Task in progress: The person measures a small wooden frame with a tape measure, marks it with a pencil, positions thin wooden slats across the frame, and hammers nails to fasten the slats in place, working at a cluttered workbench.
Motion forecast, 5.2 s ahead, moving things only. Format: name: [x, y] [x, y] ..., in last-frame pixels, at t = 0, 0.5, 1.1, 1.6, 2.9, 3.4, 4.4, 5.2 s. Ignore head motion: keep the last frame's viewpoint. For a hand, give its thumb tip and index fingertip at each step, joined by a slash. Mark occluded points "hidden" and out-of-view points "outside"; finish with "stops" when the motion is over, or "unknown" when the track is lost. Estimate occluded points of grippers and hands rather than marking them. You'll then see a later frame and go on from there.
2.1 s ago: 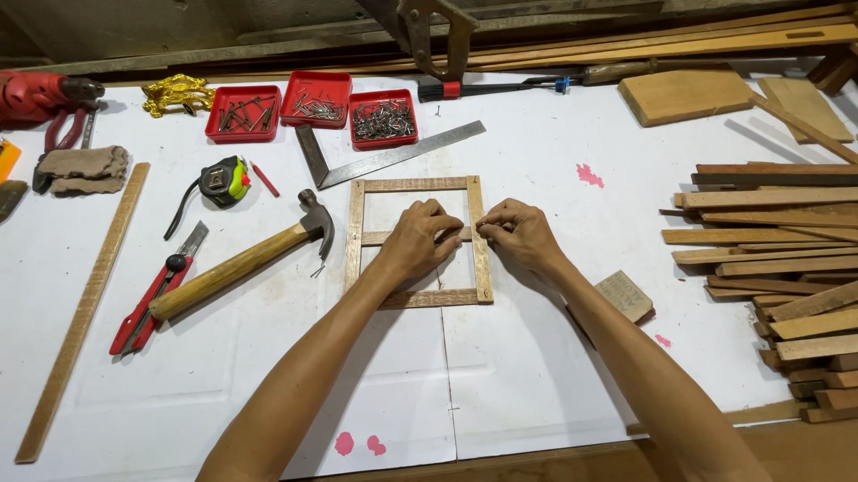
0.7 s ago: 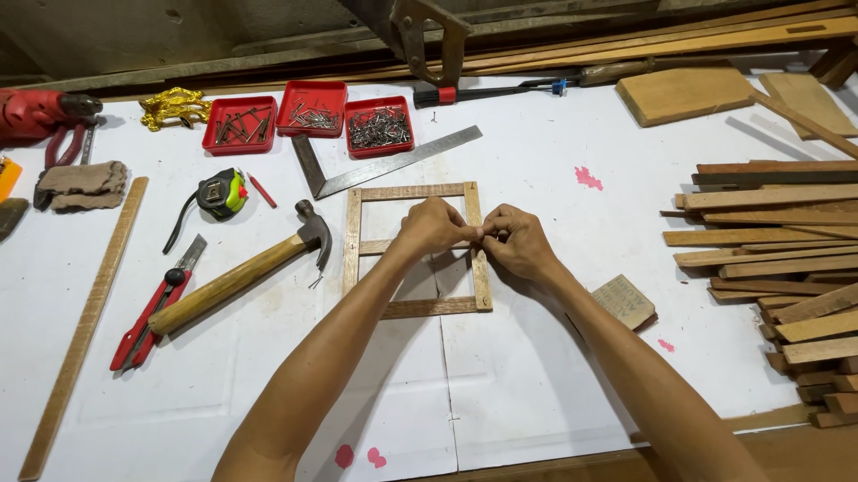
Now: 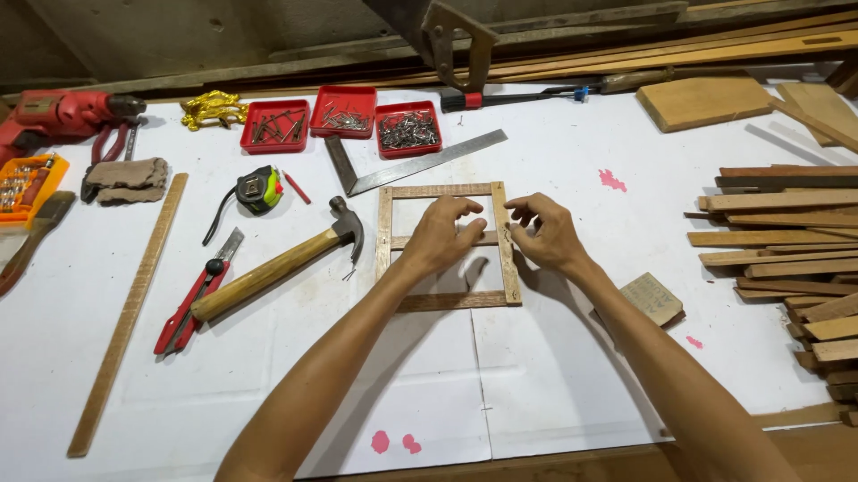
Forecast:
claw hammer with wooden handle: [284, 264] [284, 264] [278, 260] [319, 247] [450, 241] [453, 245] [414, 252] [269, 298]
left hand: [483, 224]/[478, 214] [319, 228]/[312, 210] [303, 259]/[291, 245] [352, 244]/[332, 237] [464, 252]/[486, 214] [463, 257]/[493, 222] [441, 259]/[439, 241] [296, 305]/[286, 286]
right hand: [518, 227]/[510, 209] [347, 237]/[329, 204] [318, 241]/[315, 229] [366, 232]/[364, 214] [497, 271]/[498, 216] [498, 272]/[503, 210] [496, 264]/[492, 211] [346, 313]/[340, 242]

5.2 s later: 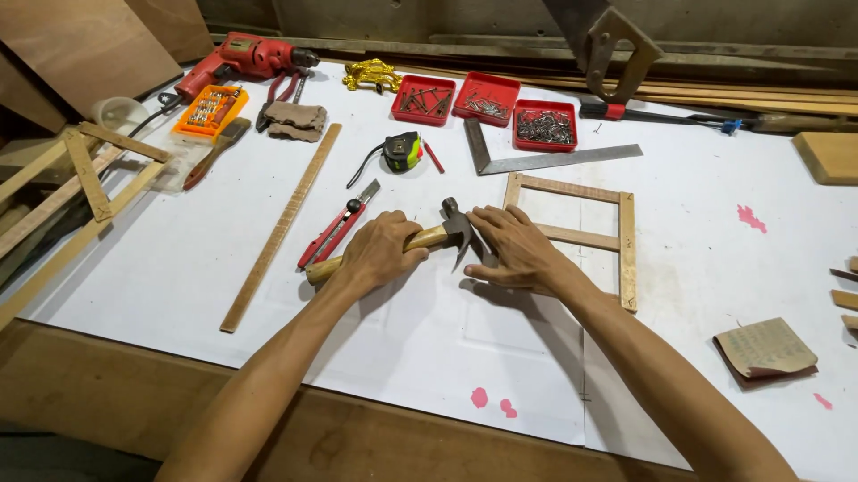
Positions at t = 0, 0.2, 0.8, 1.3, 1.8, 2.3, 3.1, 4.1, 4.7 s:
small square wooden frame: [567, 236] [567, 236] [569, 238] [569, 241] [567, 234] [563, 243] [559, 244] [573, 207] [573, 207]
left hand: [425, 258]/[418, 238] [423, 257]/[415, 236] [556, 254]/[555, 230] [547, 227]/[557, 233] [551, 224]/[557, 226] [552, 225]/[540, 202] [533, 229]/[517, 224] [560, 271]/[562, 221] [824, 422]/[839, 396]
right hand: [466, 278]/[472, 213] [464, 278]/[471, 218] [596, 256]/[596, 238] [610, 253]/[608, 241] [647, 233]/[643, 232] [645, 243]/[644, 242] [627, 252]/[641, 260] [651, 291]/[671, 256] outside

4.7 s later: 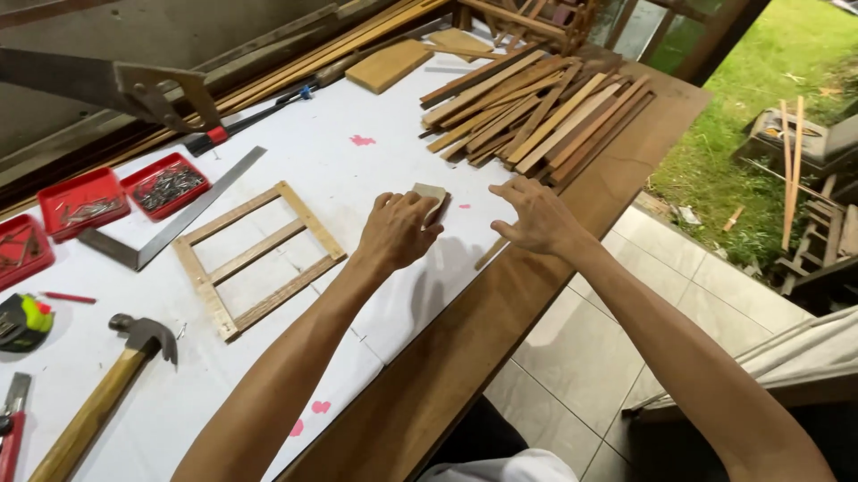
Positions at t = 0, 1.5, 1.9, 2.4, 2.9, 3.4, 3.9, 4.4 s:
short thin wooden slat: hidden [523, 66] [518, 72] [523, 67] [506, 80] [413, 141] [302, 224] [176, 277]
left hand: [440, 228]/[434, 208] [515, 76]/[514, 69] [506, 79]/[507, 76] [504, 79]/[509, 56] [496, 76]/[495, 84] [408, 164]/[393, 153] [288, 238]/[278, 256] [151, 328]/[188, 330]
right hand: [495, 227]/[493, 189] [534, 70]/[534, 58] [532, 73]/[527, 66] [542, 68]/[541, 60] [526, 75]/[520, 68] [430, 143]/[422, 121] [324, 211]/[308, 201] [185, 271]/[166, 224]

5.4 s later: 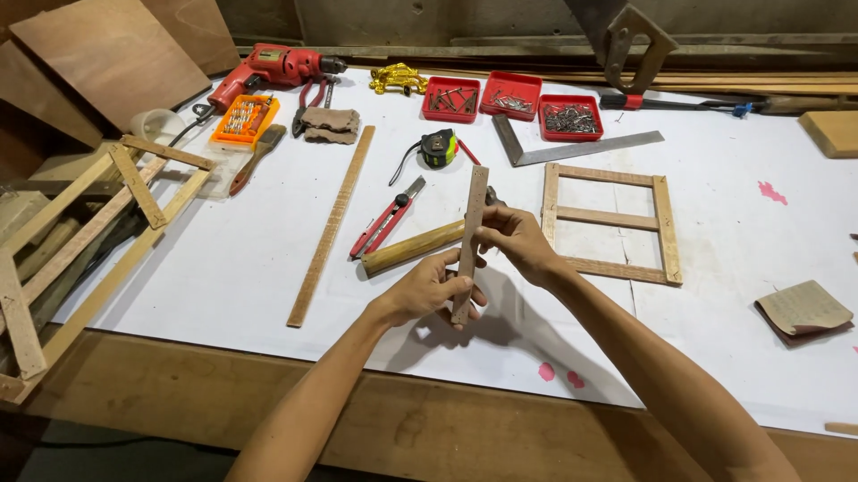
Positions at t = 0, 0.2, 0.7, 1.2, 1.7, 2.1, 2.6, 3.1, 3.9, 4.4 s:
short thin wooden slat: [471, 244] [485, 225] [621, 205] [628, 209] [620, 216] [617, 219] stops
left hand: [469, 280]/[481, 266] [486, 272]/[474, 246] [624, 241]/[619, 229] [633, 223]/[628, 216] [623, 231]/[608, 221] [622, 231]/[609, 205] stops
right hand: [478, 229]/[470, 224] [487, 223]/[487, 214] [623, 204]/[623, 175] [634, 209]/[638, 182] [631, 226]/[630, 208] [624, 232]/[622, 212] [622, 237]/[621, 218] stops

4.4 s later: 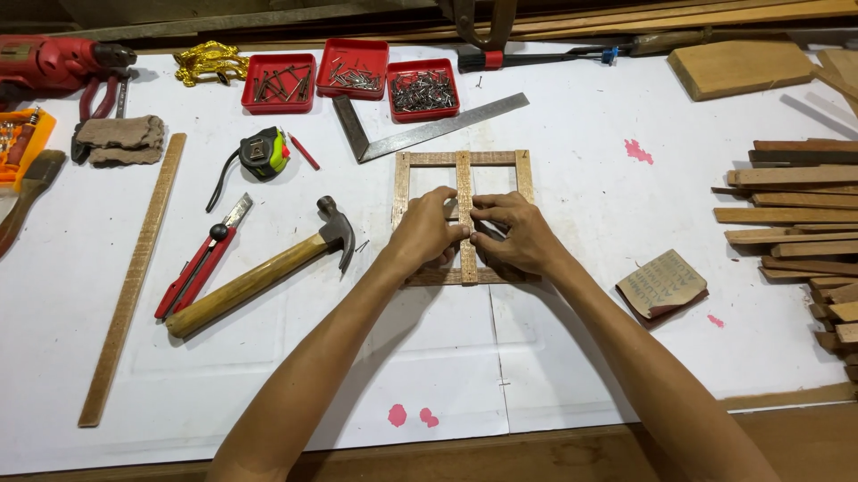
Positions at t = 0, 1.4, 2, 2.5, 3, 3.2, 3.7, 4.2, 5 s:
claw hammer with wooden handle: [264, 274] [264, 274] [264, 274] [264, 274] [264, 274] [264, 274] [264, 274] [275, 287] [356, 278]
left hand: [467, 230]/[453, 197] [472, 252]/[460, 225] [469, 256]/[460, 231] [466, 258]/[452, 236] [465, 261]/[448, 238] [466, 262]/[448, 235] [463, 245]/[453, 213] [331, 279]/[312, 247] [401, 279]/[395, 267]
right hand: [476, 238]/[473, 213] [469, 263]/[474, 214] [482, 255]/[482, 221] [522, 268]/[511, 261] [527, 279]/[513, 262] [528, 288]/[522, 274] [527, 267]/[521, 260] [374, 266]/[359, 243] [481, 255]/[472, 234]

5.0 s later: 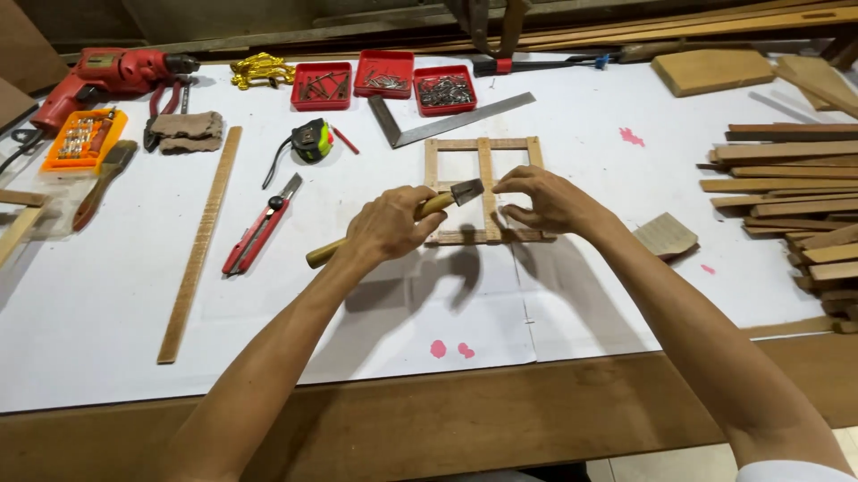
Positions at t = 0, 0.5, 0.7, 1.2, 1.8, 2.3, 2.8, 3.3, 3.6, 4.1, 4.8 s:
claw hammer with wooden handle: [399, 222] [476, 233] [479, 230] [480, 239] [472, 234] [439, 243] [442, 250] [441, 250] [441, 250] [441, 250] [437, 241]
small metal nail: [395, 212] [395, 212] [395, 212] [395, 212] [395, 212] [395, 212] hidden hidden hidden [443, 193] [474, 182]
left hand: [441, 218]/[434, 212] [524, 228]/[530, 207] [527, 230]/[536, 210] [532, 237]/[539, 223] [520, 231]/[509, 229] [479, 249]/[470, 232] [454, 227]/[444, 221] [389, 210]/[385, 211] [388, 206]/[381, 210] [446, 200]/[434, 193] [485, 239]/[472, 229]
right hand: [504, 211]/[495, 194] [546, 221]/[539, 204] [549, 225]/[537, 204] [544, 231]/[537, 204] [547, 221]/[539, 202] [531, 221]/[518, 201] [465, 204]/[464, 200] [402, 210]/[402, 206] [402, 208]/[401, 205] [451, 196]/[452, 193] [519, 174]/[511, 171]

